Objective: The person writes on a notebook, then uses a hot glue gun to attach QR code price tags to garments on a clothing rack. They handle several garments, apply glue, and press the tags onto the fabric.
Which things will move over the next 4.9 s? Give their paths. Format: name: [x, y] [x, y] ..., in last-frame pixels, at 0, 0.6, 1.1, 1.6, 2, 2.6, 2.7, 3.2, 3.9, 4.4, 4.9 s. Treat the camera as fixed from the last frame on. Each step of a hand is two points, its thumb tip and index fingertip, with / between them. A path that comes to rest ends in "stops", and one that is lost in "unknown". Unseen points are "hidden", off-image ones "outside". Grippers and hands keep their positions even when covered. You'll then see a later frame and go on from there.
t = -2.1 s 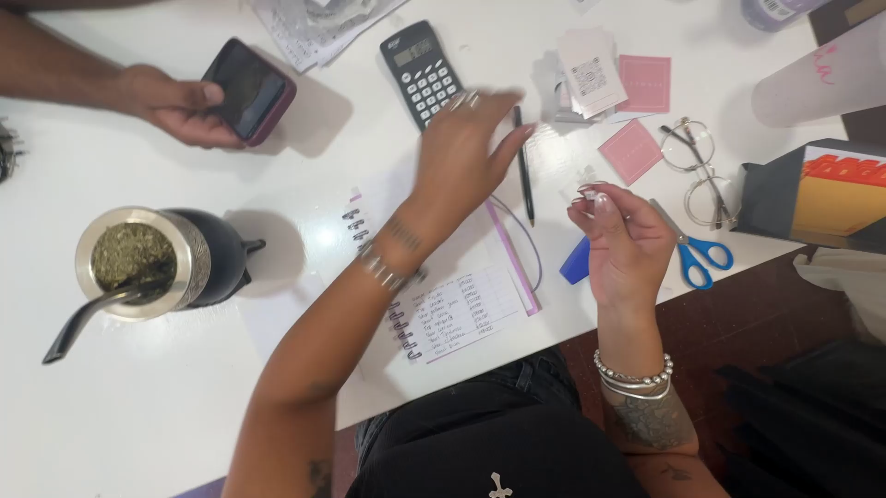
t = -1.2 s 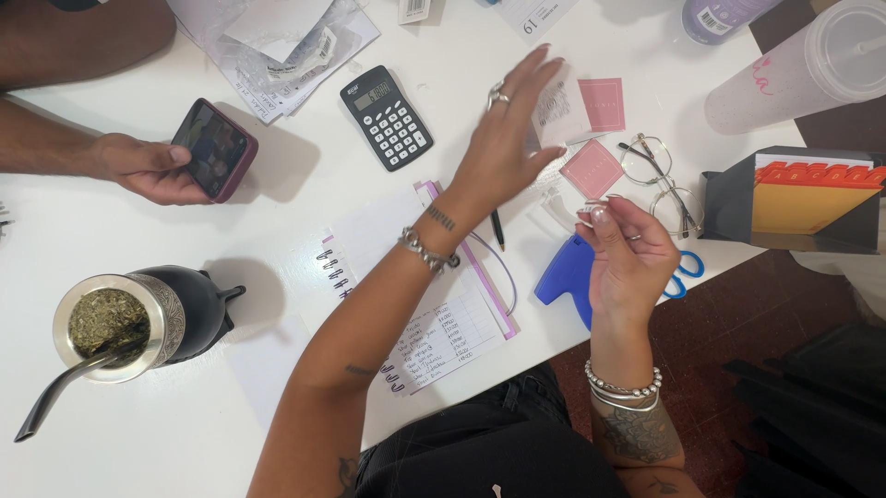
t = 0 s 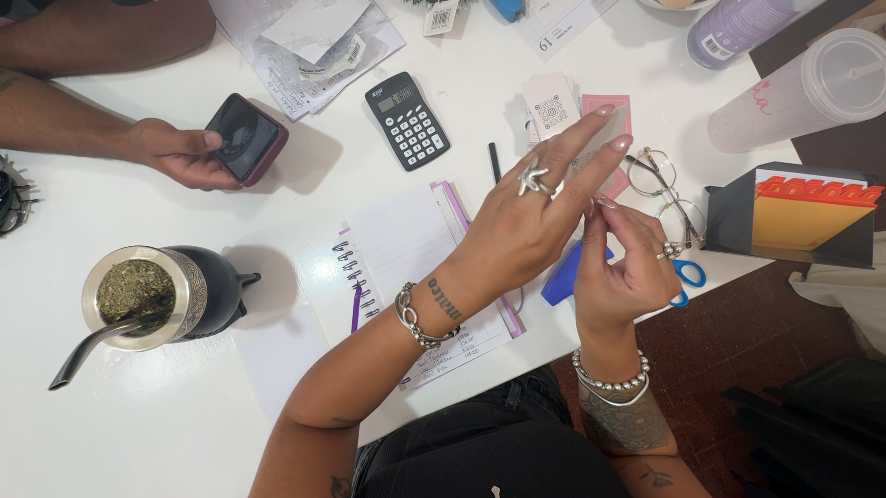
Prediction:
pale pink QR code tag: [598, 145] [592, 149] [594, 149] [594, 151] [598, 149] [566, 165] [558, 166] [546, 175] [541, 185] [546, 197] [550, 200]
small white price sticker: hidden hidden hidden hidden hidden [576, 207] [575, 210] [595, 225] [587, 230] [562, 228] [559, 234]
left hand: [581, 181]/[621, 143] [562, 178]/[599, 137] [564, 178]/[606, 138] [573, 180]/[608, 148] [582, 184]/[611, 150] [570, 195]/[566, 137] [567, 200]/[557, 141] [555, 206]/[543, 149] [550, 216]/[538, 161] [551, 221]/[547, 172] [546, 223]/[556, 173]
right hand: [598, 204]/[606, 207] [595, 210]/[599, 207] [594, 212]/[601, 209] [595, 209]/[602, 209] [596, 201]/[597, 210] [584, 218]/[592, 208] [585, 219]/[588, 211] [602, 227]/[607, 230] [596, 231]/[602, 234] [573, 224]/[578, 223] [568, 224]/[572, 223]

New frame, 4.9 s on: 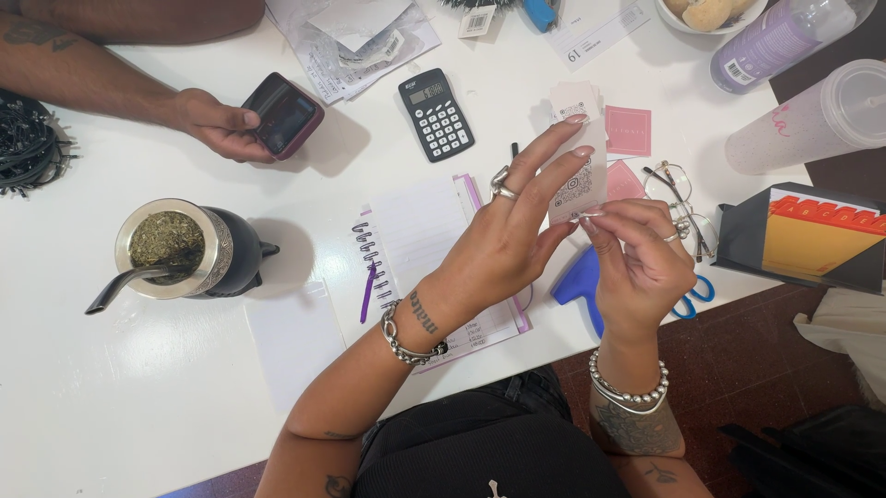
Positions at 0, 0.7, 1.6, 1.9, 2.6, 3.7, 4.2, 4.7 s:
pale pink QR code tag: [577, 180] [573, 181] [476, 224] [415, 253] [211, 345] [196, 344] stops
black pen: [515, 149] [515, 149] [515, 149] [515, 149] [515, 149] [515, 149] [515, 149] [521, 188]
small white price sticker: [581, 217] [581, 219] [491, 252] hidden hidden [221, 358] stops
left hand: [568, 210]/[585, 155] [579, 216]/[582, 153] [477, 252]/[455, 189] [440, 273]/[405, 220] [207, 345]/[173, 334] [378, 370]/[347, 331] [453, 347]/[452, 268] [441, 352]/[437, 260]
right hand: [588, 215]/[592, 214] [585, 214]/[608, 201] [507, 250]/[525, 226] [472, 270]/[475, 253] [455, 281]/[451, 269] [501, 287]/[508, 267] [523, 232]/[537, 224] [537, 239]/[548, 236]

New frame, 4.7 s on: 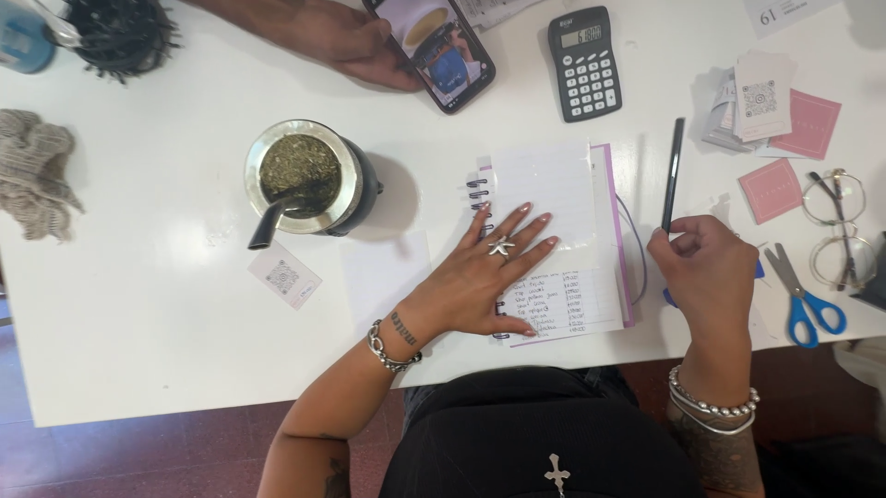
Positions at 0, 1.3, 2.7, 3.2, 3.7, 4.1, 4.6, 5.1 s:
black pen: [673, 177] [628, 294] [615, 286] [624, 287] [624, 278] [620, 273] [614, 278] [580, 272]
left hand: [536, 334]/[556, 240] [534, 281]/[541, 235] [535, 283]/[538, 244] [536, 281]/[536, 234] [539, 276]/[532, 221] [537, 271]/[531, 221] stops
right hand: [660, 234]/[670, 232] [580, 246]/[578, 246] [564, 249]/[567, 249] [580, 250]/[587, 250] [584, 248]/[587, 251] [583, 244]/[586, 249] [579, 252]/[583, 258] [548, 247]/[557, 260]

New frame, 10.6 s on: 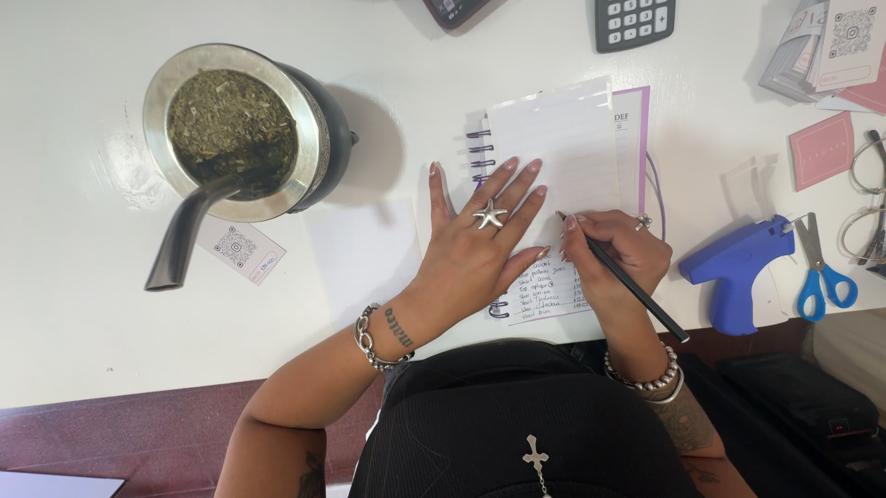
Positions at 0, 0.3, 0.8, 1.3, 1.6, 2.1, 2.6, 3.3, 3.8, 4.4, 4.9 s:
black pen: [623, 277] [622, 278] [622, 279] [622, 280] [623, 281] [625, 282] [627, 279] [631, 277] [716, 211] [659, 166] [659, 166]
white label sheet: [552, 158] [552, 158] [552, 158] [552, 158] [552, 158] [552, 158] [552, 158] [552, 158] [552, 158] [577, 201] [567, 205]
small white price sticker: hidden hidden hidden hidden hidden [564, 213] [564, 213] [564, 213] [564, 213] [581, 238] [576, 241]
left hand: [548, 248]/[547, 191] [547, 247]/[547, 190] [548, 248]/[547, 192] [548, 248]/[547, 192] [549, 247]/[548, 191] [548, 249]/[547, 192] [549, 249]/[547, 192] [549, 249]/[548, 191] [553, 262]/[551, 183] [547, 254]/[560, 202] [537, 248]/[553, 220]
right hand: [568, 217]/[574, 235] [566, 214]/[574, 234] [567, 215]/[577, 239] [570, 213]/[577, 232] [571, 215]/[577, 235] [573, 216]/[578, 236] [580, 212]/[581, 232] [583, 213]/[584, 231] [690, 191]/[680, 186] [576, 260]/[593, 229] [561, 247]/[565, 227]

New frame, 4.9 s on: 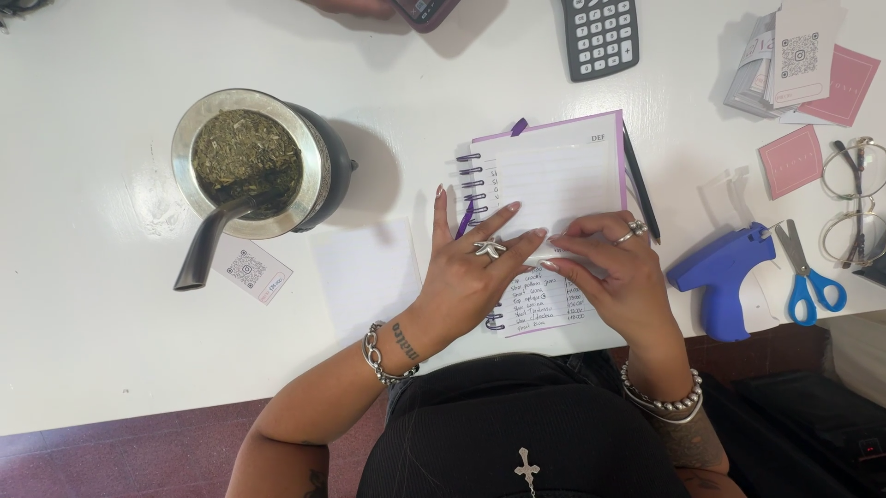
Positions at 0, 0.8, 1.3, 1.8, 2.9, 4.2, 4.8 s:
pale pink QR code tag: [802, 54] [802, 54] [802, 54] [802, 54] [802, 54] [841, 157] [851, 168]
white label sheet: [554, 221] [544, 236] [533, 271] [541, 305] [589, 230] stops
small white price sticker: [562, 254] [556, 258] [560, 276] [583, 269] [717, 238] [850, 212] [847, 220]
left hand: [526, 262]/[539, 234] [529, 272]/[544, 273] [539, 307]/[552, 307] [531, 318]/[557, 329] [763, 136]/outside [818, 226]/[880, 97] [839, 242]/outside
right hand: [550, 261]/[552, 241] [552, 276]/[559, 260] [557, 288]/[563, 279] [586, 273]/[586, 271] [738, 245]/[740, 234] [856, 227]/[859, 212] [859, 234]/[865, 220]

